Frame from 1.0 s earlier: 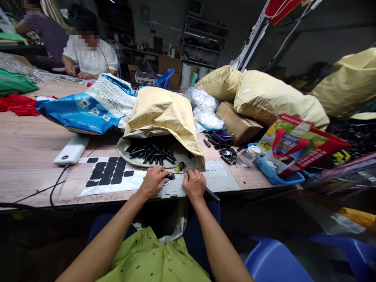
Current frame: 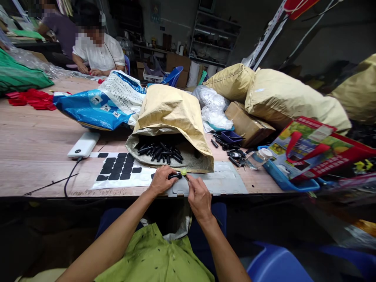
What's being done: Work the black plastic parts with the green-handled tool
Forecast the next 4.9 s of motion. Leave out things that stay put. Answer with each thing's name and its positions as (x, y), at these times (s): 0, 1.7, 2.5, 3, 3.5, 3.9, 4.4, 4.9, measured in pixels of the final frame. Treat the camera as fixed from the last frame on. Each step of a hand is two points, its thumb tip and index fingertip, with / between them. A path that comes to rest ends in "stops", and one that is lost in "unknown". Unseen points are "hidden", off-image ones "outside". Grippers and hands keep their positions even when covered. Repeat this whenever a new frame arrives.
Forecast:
small mallet with yellow-green tip and dark handle: (197, 192) (205, 185) (205, 186) (204, 183) (204, 185) (196, 191) (194, 191) (205, 185)
bunch of black plastic parts: (174, 175) (173, 215) hidden hidden hidden hidden hidden hidden
bunch of black plastic parts: hidden hidden hidden (179, 165) (177, 176) stops
left hand: (177, 178)/(177, 175) (172, 216)/(174, 215) (200, 154)/(196, 152) (181, 167)/(179, 165) (178, 178)/(177, 174) stops
right hand: (192, 182)/(188, 174) (194, 175)/(193, 170) (195, 175)/(194, 171) (194, 175)/(193, 170) (198, 174)/(195, 166) (191, 180)/(187, 172) (187, 180)/(183, 172) (196, 174)/(195, 169)

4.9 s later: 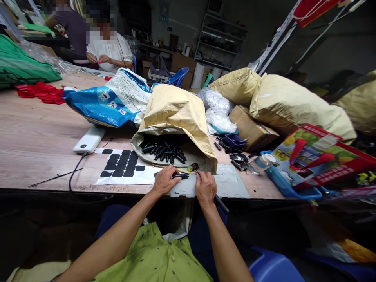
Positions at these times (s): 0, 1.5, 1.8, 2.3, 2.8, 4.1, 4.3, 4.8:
small mallet with yellow-green tip and dark handle: (207, 186) (208, 187) (208, 187) (208, 186) (208, 186) (198, 190) (207, 184) (208, 184)
bunch of black plastic parts: hidden hidden hidden (178, 160) (180, 176) stops
left hand: (179, 177)/(178, 175) (163, 215)/(163, 214) (176, 166)/(176, 165) (176, 163)/(176, 160) (179, 178)/(179, 174) stops
right hand: (199, 175)/(197, 171) (198, 175)/(198, 171) (199, 176)/(198, 171) (198, 176)/(198, 171) (199, 176)/(198, 171) (192, 178)/(188, 171) (199, 173)/(197, 168) (200, 174)/(199, 168)

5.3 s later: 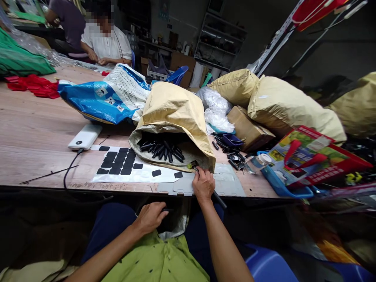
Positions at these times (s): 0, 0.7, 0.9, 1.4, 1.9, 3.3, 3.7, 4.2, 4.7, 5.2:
bunch of black plastic parts: hidden (168, 153) (169, 153) (179, 176) (177, 176) (176, 177) (174, 176) stops
left hand: (165, 211)/(165, 212) (173, 160)/(169, 161) (173, 159)/(167, 160) (178, 180)/(177, 175) (177, 177)/(178, 173) (173, 174)/(178, 172) (173, 173)/(177, 173) (173, 172)/(176, 173) (175, 176)/(178, 171) (175, 174)/(178, 169)
right hand: (198, 173)/(197, 167) (198, 173)/(197, 167) (198, 173)/(197, 167) (198, 173)/(198, 166) (178, 180)/(177, 173) (175, 178)/(176, 176) (174, 177)/(176, 178) (173, 178)/(175, 178) (177, 177)/(175, 177) (177, 175)/(174, 175)

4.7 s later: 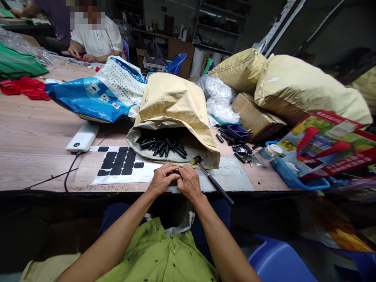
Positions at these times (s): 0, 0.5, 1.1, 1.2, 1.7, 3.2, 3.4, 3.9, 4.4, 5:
small mallet with yellow-green tip and dark handle: (213, 180) (213, 180) (213, 180) (213, 180) (212, 183) (205, 188) (203, 189) (202, 188) (206, 188) (207, 181)
left hand: (178, 174)/(181, 168) (177, 172)/(180, 167) (179, 176)/(180, 170) (179, 176)/(180, 171) (178, 176)/(181, 172) (177, 173)/(181, 174) (177, 172)/(178, 174) stops
right hand: (180, 175)/(177, 175) (180, 173)/(176, 172) (179, 169)/(180, 172) (186, 168)/(187, 169) (206, 175)/(206, 175) (203, 186)/(198, 173) (203, 188)/(197, 175) (201, 187)/(196, 175) (205, 187)/(201, 175) (205, 179)/(201, 167)

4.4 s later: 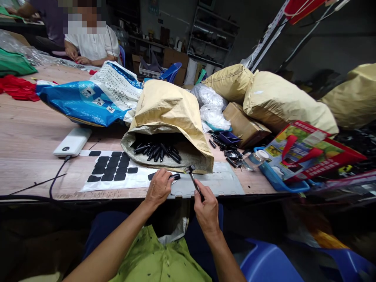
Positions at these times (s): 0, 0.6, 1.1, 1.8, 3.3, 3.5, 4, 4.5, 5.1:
small mallet with yellow-green tip and dark handle: (200, 192) (201, 185) (201, 185) (202, 176) (202, 177) (202, 177) (200, 186) (194, 193) (203, 188)
bunch of black plastic parts: (174, 177) (174, 177) (174, 177) (181, 213) hidden hidden hidden hidden hidden
left hand: (172, 177)/(173, 178) (171, 174)/(171, 179) (171, 174)/(170, 182) (176, 214)/(178, 213) (175, 178)/(176, 174) (175, 178)/(176, 173) (174, 176)/(176, 174) (174, 178)/(177, 175) (174, 173)/(175, 176)
right hand: (199, 191)/(195, 179) (199, 183)/(195, 172) (201, 183)/(197, 172) (197, 171)/(196, 163) (196, 172)/(196, 164) (197, 171)/(196, 164) (197, 181)/(192, 173) (193, 189)/(188, 178) (202, 184)/(199, 175)

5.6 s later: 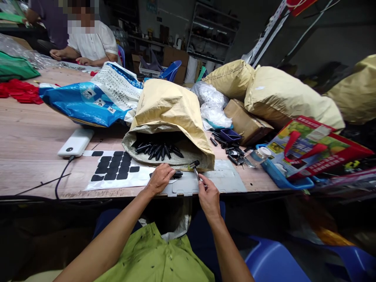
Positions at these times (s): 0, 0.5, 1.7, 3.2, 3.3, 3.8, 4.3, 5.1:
small mallet with yellow-green tip and dark handle: (205, 186) (195, 194) (202, 193) (205, 184) stops
right hand: (201, 181)/(198, 175) (195, 190)/(189, 180) (201, 191)/(197, 181) (179, 178)/(178, 173) (178, 178)/(177, 175) (177, 177)/(176, 175) (176, 176)/(177, 174) (184, 174)/(183, 174)

